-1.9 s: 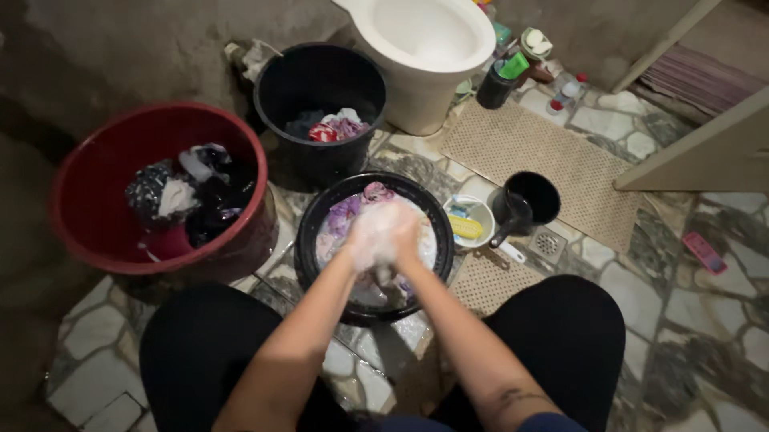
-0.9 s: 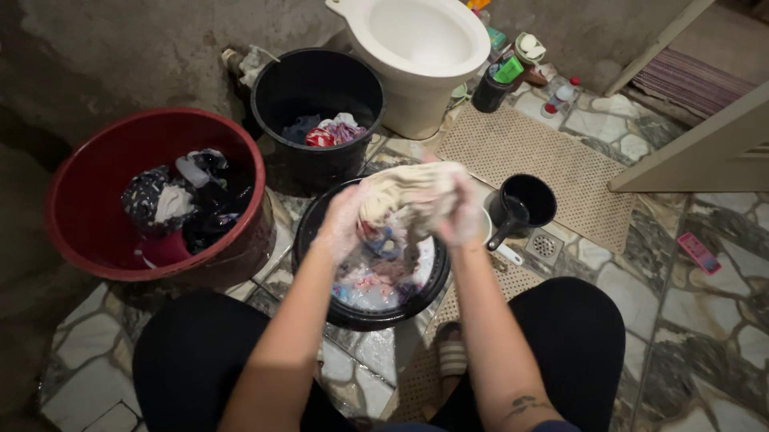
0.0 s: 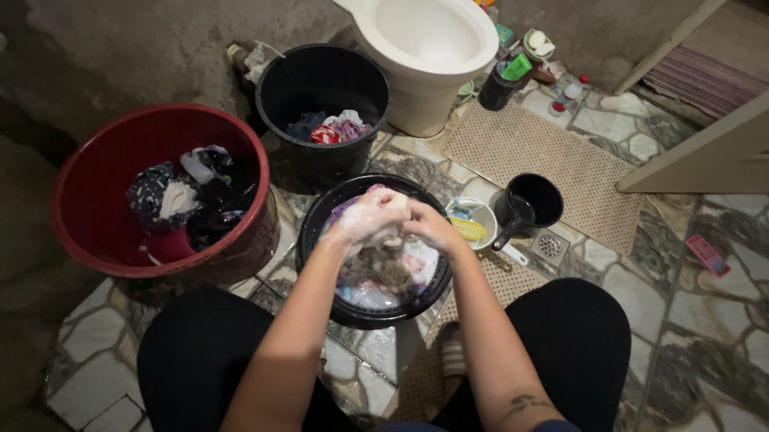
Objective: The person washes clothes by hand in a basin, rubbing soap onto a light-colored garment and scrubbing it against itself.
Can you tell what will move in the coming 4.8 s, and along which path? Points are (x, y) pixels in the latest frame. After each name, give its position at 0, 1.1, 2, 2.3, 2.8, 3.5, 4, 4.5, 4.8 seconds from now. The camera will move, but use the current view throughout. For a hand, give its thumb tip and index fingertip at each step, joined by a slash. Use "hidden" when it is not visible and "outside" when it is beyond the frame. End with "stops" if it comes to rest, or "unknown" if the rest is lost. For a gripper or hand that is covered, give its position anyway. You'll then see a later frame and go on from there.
cream-colored garment: (387, 228) (432, 203) (387, 241) (389, 224) (391, 199) (390, 234) (390, 225) (422, 173) (464, 119)
left hand: (405, 210)/(404, 211) (396, 202)/(399, 194) (391, 207)/(401, 215) (388, 199)/(391, 194) (361, 160)/(368, 163) (382, 216)/(402, 228) (390, 196)/(393, 208) (425, 207)/(410, 181) (409, 238)/(403, 218)
right hand: (401, 223)/(395, 204) (474, 165)/(449, 156) (390, 209)/(394, 203) (402, 212)/(397, 212) (407, 207)/(399, 203) (388, 205)/(393, 212) (410, 230)/(410, 201) (431, 152)/(417, 161) (553, 61)/(511, 62)

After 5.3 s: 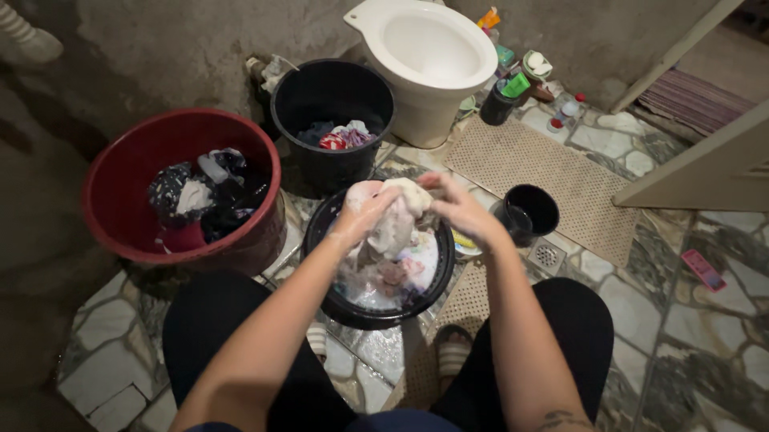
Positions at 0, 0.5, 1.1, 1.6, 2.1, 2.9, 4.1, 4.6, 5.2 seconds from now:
cream-colored garment: (399, 210) (397, 188) (382, 216) (397, 230) (400, 214) (380, 219) (382, 178) (392, 230) (378, 192)
left hand: (395, 192)/(397, 201) (392, 184)/(392, 175) (389, 193)/(408, 202) (408, 218)/(415, 229) (405, 217)/(411, 194) (399, 202)/(410, 208) (335, 143)/(364, 148) (394, 211)/(408, 212) (358, 144)/(391, 163)
right hand: (429, 206)/(419, 181) (405, 193)/(399, 185) (381, 198)/(383, 196) (418, 185)/(434, 194) (409, 188)/(402, 203) (379, 201)/(380, 205) (474, 173)/(457, 164) (386, 209)/(391, 212) (395, 218)/(392, 204)

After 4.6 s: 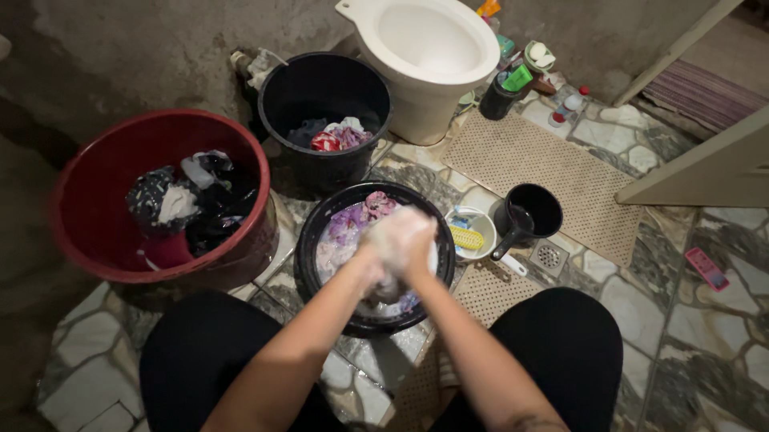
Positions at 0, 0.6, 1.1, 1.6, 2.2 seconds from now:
cream-colored garment: (392, 244) (377, 207) (396, 236) (392, 230) (374, 198)
left hand: (393, 222)/(408, 222) (356, 159)/(393, 179) (382, 219)/(396, 218) (405, 206)/(402, 210) (320, 162)/(335, 166)
right hand: (386, 224)/(391, 227) (396, 233)/(392, 217) (365, 227)/(375, 233) (411, 202)/(423, 180) (420, 220)/(409, 201)

